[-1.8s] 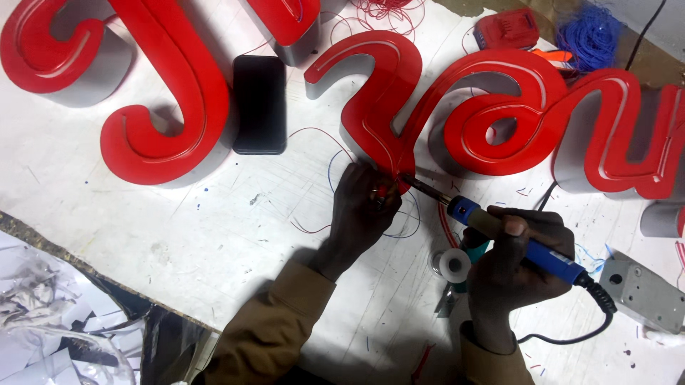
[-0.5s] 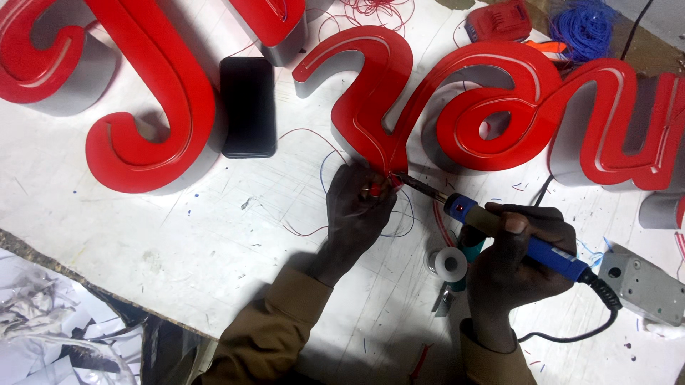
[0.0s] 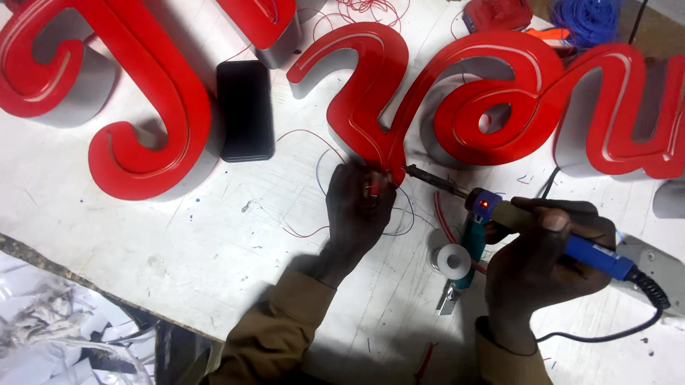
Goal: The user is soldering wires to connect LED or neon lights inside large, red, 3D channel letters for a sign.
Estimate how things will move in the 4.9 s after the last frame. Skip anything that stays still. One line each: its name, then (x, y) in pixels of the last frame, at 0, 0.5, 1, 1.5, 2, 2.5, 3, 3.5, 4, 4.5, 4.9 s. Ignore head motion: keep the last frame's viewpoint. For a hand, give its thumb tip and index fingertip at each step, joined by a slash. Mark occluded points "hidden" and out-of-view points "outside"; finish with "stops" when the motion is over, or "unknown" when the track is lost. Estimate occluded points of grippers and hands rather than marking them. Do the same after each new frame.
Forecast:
blue soldering iron: (519, 219) (565, 223) (556, 222) (538, 216) (511, 211) (490, 203) (530, 205) (557, 208) (575, 218) (609, 244) (596, 237)
thin red and blue wires: (319, 187) (384, 214) (378, 213) (369, 207) (367, 205) (364, 205) (363, 203) (364, 203) (364, 205) (358, 205) (355, 210)
short red LED strip piece: (374, 189) (374, 175) hidden hidden hidden hidden hidden hidden hidden hidden hidden
left hand: (389, 177)/(380, 186) (381, 175)/(373, 177) (381, 166)/(389, 167) (387, 160)/(382, 155) (389, 160)/(398, 155) (392, 161)/(393, 141) (393, 158)/(394, 143) (383, 160)/(393, 143) (373, 137)/(372, 132) (311, 146)/(310, 157) (329, 191)/(353, 198)
right hand: (561, 210)/(551, 222) (618, 214)/(598, 224) (595, 206)/(572, 214) (574, 199)/(561, 211) (547, 201)/(540, 210) (514, 190)/(508, 203) (585, 202)/(563, 210) (624, 203)/(577, 213) (648, 220)/(590, 215) outside/(626, 249) (676, 251)/(621, 235)

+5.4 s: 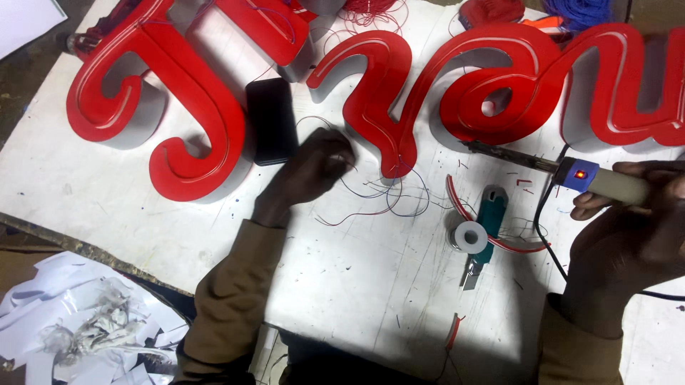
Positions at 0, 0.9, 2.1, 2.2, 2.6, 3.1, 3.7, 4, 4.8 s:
blue soldering iron: (612, 185) (582, 166) (527, 148) (529, 146) (540, 148) (526, 152) (542, 155) (550, 158) (521, 153)
thin red and blue wires: (375, 195) (403, 193) (396, 183) (397, 183) (407, 184) stops
left hand: (352, 163)/(352, 168) (400, 162)/(399, 165) (396, 158)/(390, 162) (398, 157)/(392, 159) (397, 165)/(389, 162) (408, 155)/(390, 158) (400, 153)/(388, 155) (399, 164)/(393, 162) (410, 156)/(392, 160)
right hand: (678, 185)/(633, 181) (629, 145)/(616, 165) (555, 126)/(553, 137) (560, 125)/(567, 133) (575, 132)/(573, 144) (556, 134)/(555, 143) (584, 137)/(570, 154) (596, 140)/(581, 153) (546, 135)/(552, 144)

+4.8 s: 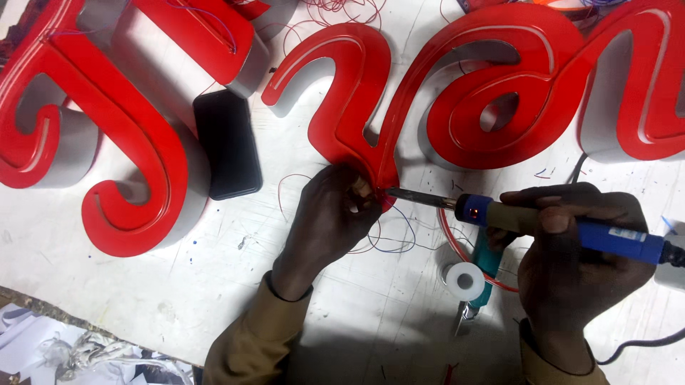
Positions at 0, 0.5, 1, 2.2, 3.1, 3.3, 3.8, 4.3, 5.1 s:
blue soldering iron: (519, 219) (522, 230) (513, 236) (533, 203) (491, 185) (485, 183) (475, 187) (470, 194) (475, 199)
thin red and blue wires: (377, 233) (384, 230) (318, 223) (308, 218) stops
right hand: (552, 204)/(561, 208) (554, 221)/(559, 223) (545, 230)/(549, 233) (591, 196)/(582, 200) (518, 148)/(542, 168) (514, 144)/(534, 167) (493, 152)/(515, 173) (485, 162)/(510, 181) (492, 166)/(513, 188)

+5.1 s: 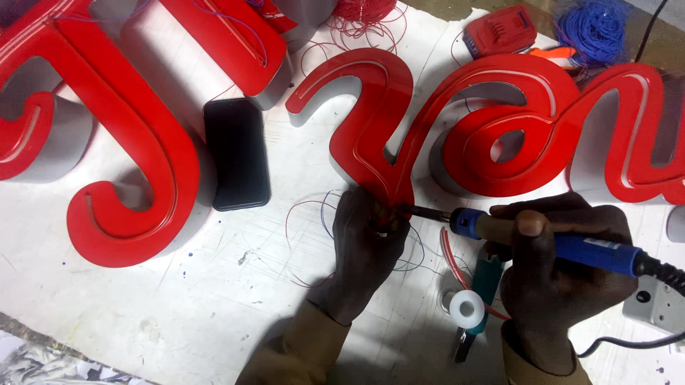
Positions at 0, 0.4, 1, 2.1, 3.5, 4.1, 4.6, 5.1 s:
blue soldering iron: (510, 232) (506, 233) (530, 244) (511, 232) (506, 232) (559, 243) (563, 243) (530, 231)
right hand: (531, 204)/(545, 225) (527, 206)/(531, 226) (565, 231)/(587, 241) (537, 204)/(543, 223) (518, 202)/(520, 226) (604, 222)/(591, 235) (607, 220)/(584, 237) (559, 199)/(568, 225)

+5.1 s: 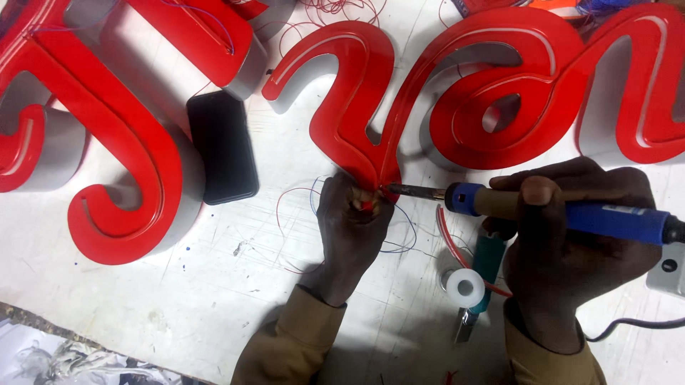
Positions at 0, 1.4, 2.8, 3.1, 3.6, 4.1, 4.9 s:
blue soldering iron: (510, 204) (529, 196) (646, 221) (644, 220) (656, 221) (653, 223) (645, 220)
thin red and blue wires: (314, 219) (310, 219) (383, 234) (375, 236) (370, 235) (363, 233) (360, 232)
left hand: (379, 194)/(365, 210) (377, 198)/(364, 210) (373, 197)/(363, 205) (365, 193)/(357, 199) (367, 186)/(368, 184) (366, 178)/(372, 176) (365, 173)/(377, 177)
right hand: (538, 166)/(552, 195) (567, 155)/(542, 189) outside/(662, 198) outside/(656, 200) outside/(668, 203) outside/(666, 204) outside/(655, 196)

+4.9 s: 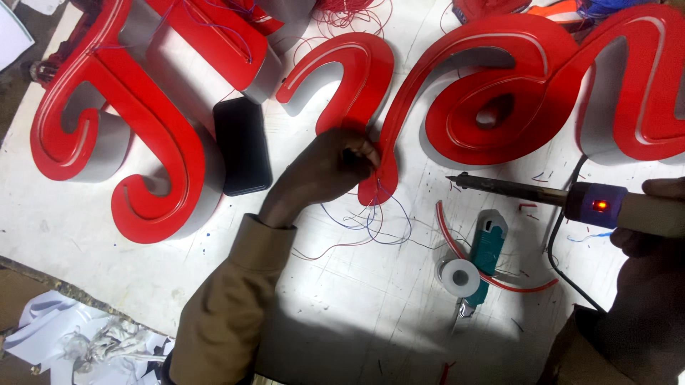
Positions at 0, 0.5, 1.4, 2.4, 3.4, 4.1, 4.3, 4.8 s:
blue soldering iron: (640, 212) (635, 215) (642, 215) outside outside outside outside outside
thin red and blue wires: (362, 222) (358, 225) (360, 222) (366, 257) (366, 254) (374, 243) (372, 240) (365, 250)
left hand: (367, 168)/(377, 172) (364, 177)/(372, 177) (362, 175)/(372, 171) (371, 201)/(389, 167) (373, 214)/(383, 190) (387, 200)/(409, 187) (381, 202)/(403, 191) (372, 218)/(391, 174)
right hand: outside/(653, 189) (649, 221)/(645, 196) (684, 217)/(659, 195) outside outside outside outside (608, 303)/(632, 296)

